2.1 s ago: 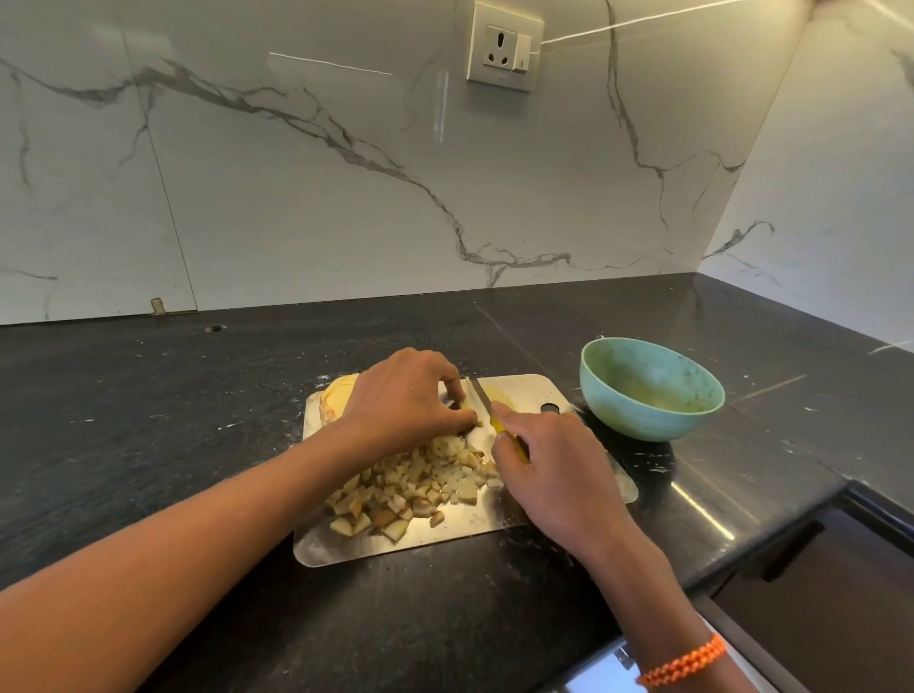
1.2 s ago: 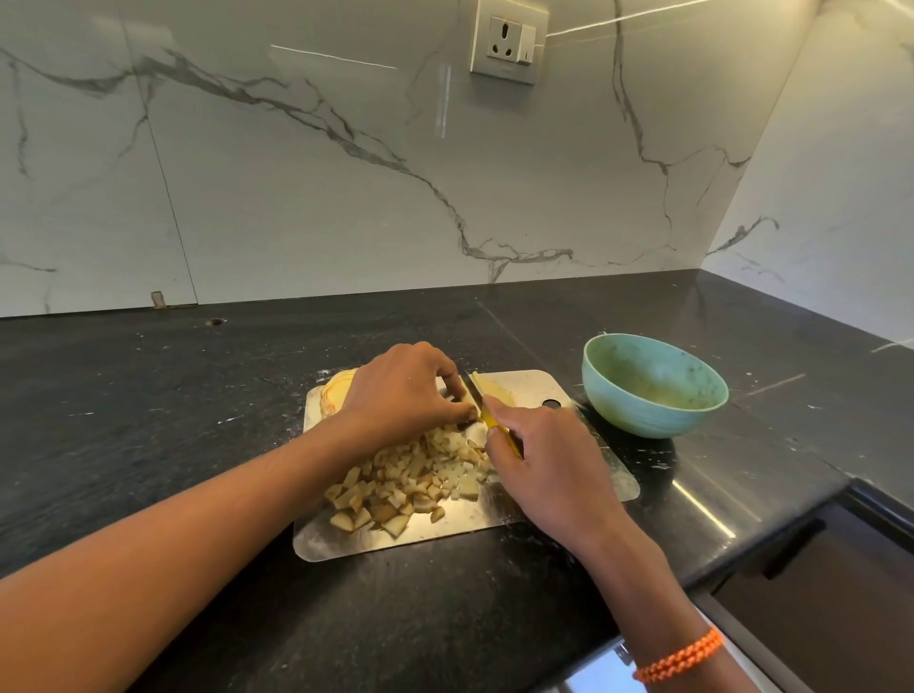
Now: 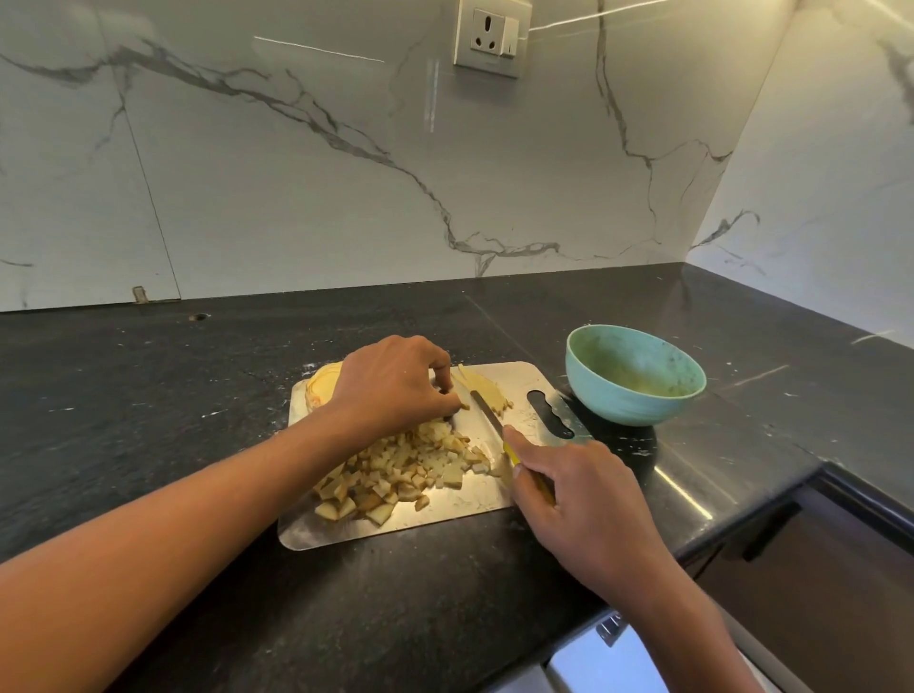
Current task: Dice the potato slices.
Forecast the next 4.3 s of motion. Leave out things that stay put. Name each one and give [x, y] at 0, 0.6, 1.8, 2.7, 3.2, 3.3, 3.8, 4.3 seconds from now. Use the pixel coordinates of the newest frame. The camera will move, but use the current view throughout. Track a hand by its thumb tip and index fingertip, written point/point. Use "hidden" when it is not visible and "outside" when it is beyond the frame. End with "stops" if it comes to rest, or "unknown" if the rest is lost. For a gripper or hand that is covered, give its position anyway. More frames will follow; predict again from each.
yellow-handled knife: [510, 450] [498, 405] [536, 394] [536, 396] [534, 400] [534, 401] [524, 407] [519, 408]
left hand: [466, 388]/[449, 381] [465, 384]/[454, 378] [494, 395]/[516, 375] [489, 395]/[520, 379] [484, 391]/[517, 373] [485, 389]/[513, 369] [494, 379]/[477, 370] [492, 389]/[473, 383]
right hand: [512, 462]/[496, 418] [500, 413]/[491, 372] [539, 395]/[539, 365] [539, 396]/[541, 367] [536, 397]/[538, 369] [535, 397]/[537, 371] [518, 408]/[528, 371] [515, 412]/[517, 373]

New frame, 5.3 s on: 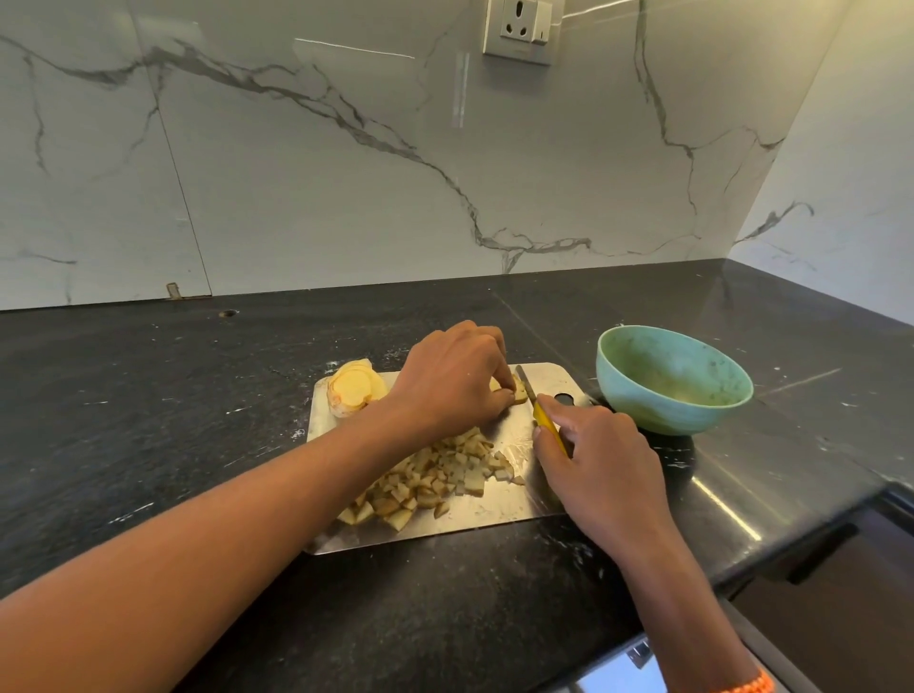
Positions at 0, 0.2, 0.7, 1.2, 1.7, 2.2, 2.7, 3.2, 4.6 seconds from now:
yellow-handled knife: [541, 414] [540, 415] [540, 413] [544, 407] [543, 413] [540, 413] [536, 408] [530, 411] [520, 408]
left hand: [522, 386]/[519, 377] [524, 388]/[522, 377] [518, 390]/[503, 356] [518, 389]/[496, 363] [519, 384]/[485, 382] [515, 386]/[490, 371] [517, 390]/[490, 364] [515, 387]/[489, 368] [511, 381]/[489, 360]
right hand: [539, 417]/[540, 378] [537, 417]/[538, 378] [539, 416]/[539, 380] [543, 406]/[544, 372] [541, 421]/[546, 380] [535, 419]/[538, 379] [538, 411]/[532, 370] [529, 418]/[522, 399] [520, 417]/[509, 403]

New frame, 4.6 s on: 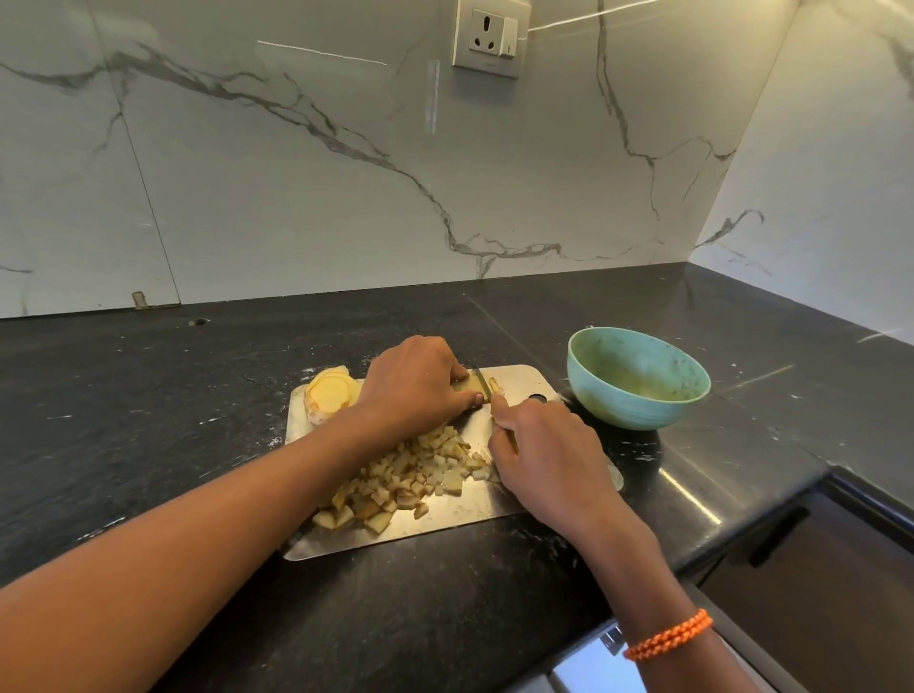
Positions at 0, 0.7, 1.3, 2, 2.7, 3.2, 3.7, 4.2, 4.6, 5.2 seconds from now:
yellow-handled knife: [496, 409] [517, 451] [491, 403] [507, 442] [482, 406] [480, 405] [507, 447] [479, 409] [471, 406] [495, 435]
left hand: [487, 383]/[465, 363] [490, 383]/[466, 362] [482, 384]/[458, 361] [483, 383]/[455, 371] [469, 384]/[452, 362] [470, 383]/[453, 368] [470, 383]/[452, 366] [457, 386]/[446, 369] [458, 384]/[448, 369] [465, 381]/[449, 369]
right hand: [495, 417]/[485, 404] [520, 458]/[507, 406] [493, 408]/[485, 373] [508, 451]/[497, 402] [485, 410]/[475, 373] [480, 416]/[470, 398] [506, 456]/[494, 407] [480, 414]/[471, 375] [473, 416]/[464, 379] [498, 444]/[483, 398]

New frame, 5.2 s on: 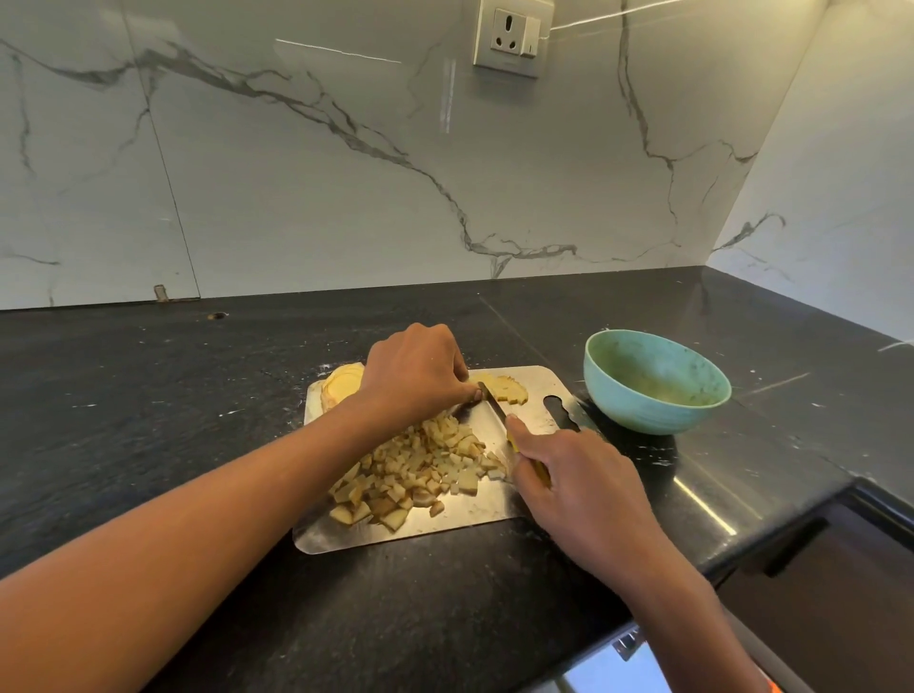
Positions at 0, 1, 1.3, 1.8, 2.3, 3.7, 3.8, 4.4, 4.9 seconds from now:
yellow-handled knife: [511, 436] [493, 416] [485, 409] [517, 449] [498, 412] [541, 412] [532, 426] [509, 420] [515, 434]
potato slices cut into strips: [498, 387] [496, 386] [497, 386] [494, 387] [493, 388] [487, 390] [474, 400] [465, 408] [456, 418]
left hand: [481, 381]/[464, 369] [462, 380]/[456, 373] [470, 380]/[457, 375] [478, 380]/[456, 373] [453, 368]/[446, 368] [447, 368]/[468, 356] [442, 368]/[467, 358] [415, 358]/[456, 366] [422, 361]/[460, 371]
right hand: [514, 445]/[500, 399] [496, 422]/[485, 382] [488, 426]/[475, 387] [522, 459]/[507, 414] [500, 421]/[489, 381] [553, 423]/[540, 395] [544, 437]/[530, 407] [522, 428]/[509, 400] [527, 445]/[518, 411]

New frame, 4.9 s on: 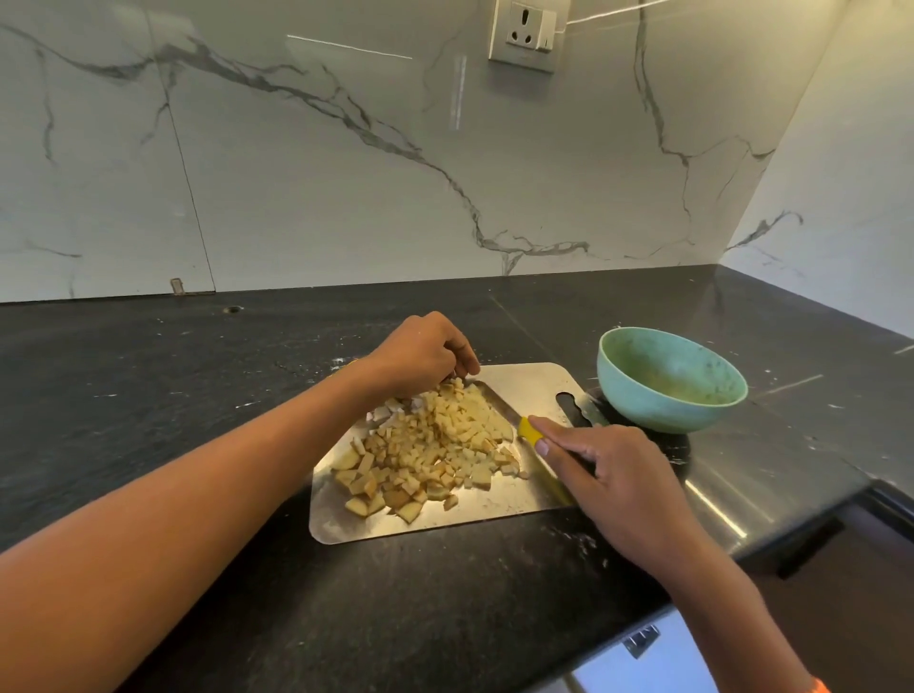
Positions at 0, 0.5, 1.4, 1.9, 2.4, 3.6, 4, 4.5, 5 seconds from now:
yellow-handled knife: [528, 430] [510, 427] [525, 414] [524, 412] [523, 417] [550, 400] [547, 409] [535, 407] [554, 446]
potato slices cut into strips: [470, 413] [459, 417] [446, 411] [446, 411] [446, 411] hidden hidden hidden hidden
round potato slices: [357, 371] [357, 371] [357, 371] [376, 379] [373, 379] [499, 380] [510, 388] stops
left hand: [435, 356]/[473, 367] [436, 356]/[474, 375] [423, 358]/[436, 355] [365, 399]/[391, 373] [368, 399]/[383, 373] [496, 382]/[499, 370] [510, 387]/[500, 378] [510, 383]/[493, 379] [506, 377]/[490, 378]
right hand: [542, 440]/[532, 407] [523, 437]/[511, 405] [547, 418]/[532, 392] [540, 417]/[528, 391] [539, 420]/[526, 397] [559, 404]/[561, 376] [549, 413]/[543, 374] [537, 409]/[529, 370] [560, 456]/[544, 406]

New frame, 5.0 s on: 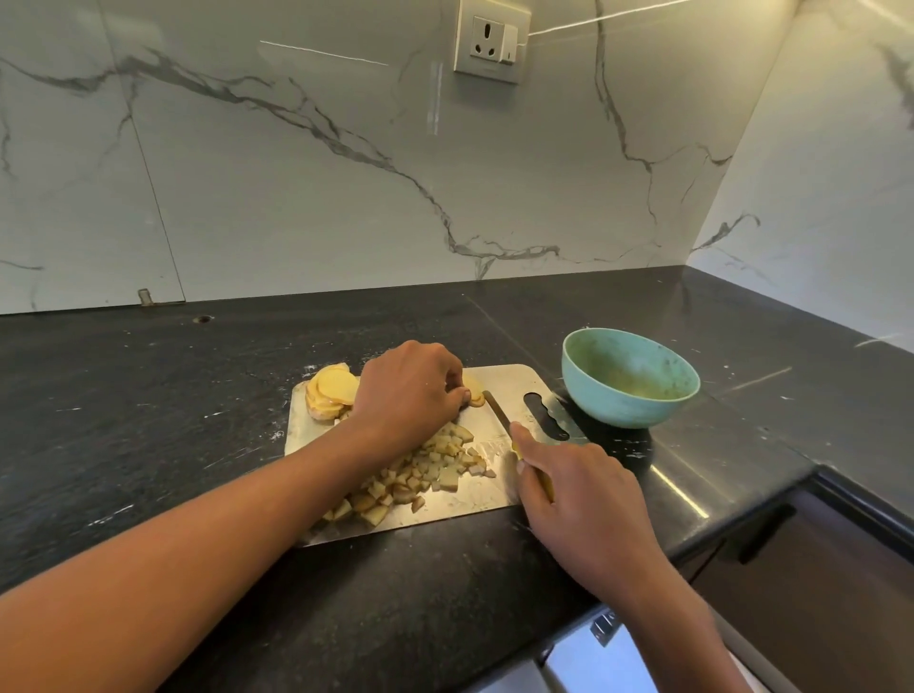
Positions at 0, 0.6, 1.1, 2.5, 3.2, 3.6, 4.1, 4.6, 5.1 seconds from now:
yellow-handled knife: [517, 444] [498, 401] [488, 402] [482, 409] [514, 456] [482, 408] [474, 409] [503, 450] [522, 391]
left hand: [474, 380]/[459, 380] [477, 382]/[468, 375] [473, 384]/[469, 381] [464, 374]/[462, 370] [465, 374]/[459, 371] [446, 374]/[447, 368] [454, 376]/[452, 375] stops
right hand: [522, 454]/[507, 406] [502, 404]/[493, 371] [493, 412]/[479, 378] [486, 414]/[473, 383] [521, 467]/[504, 422] [486, 411]/[473, 376] [482, 419]/[466, 386] [508, 461]/[490, 415] [528, 403]/[520, 366]

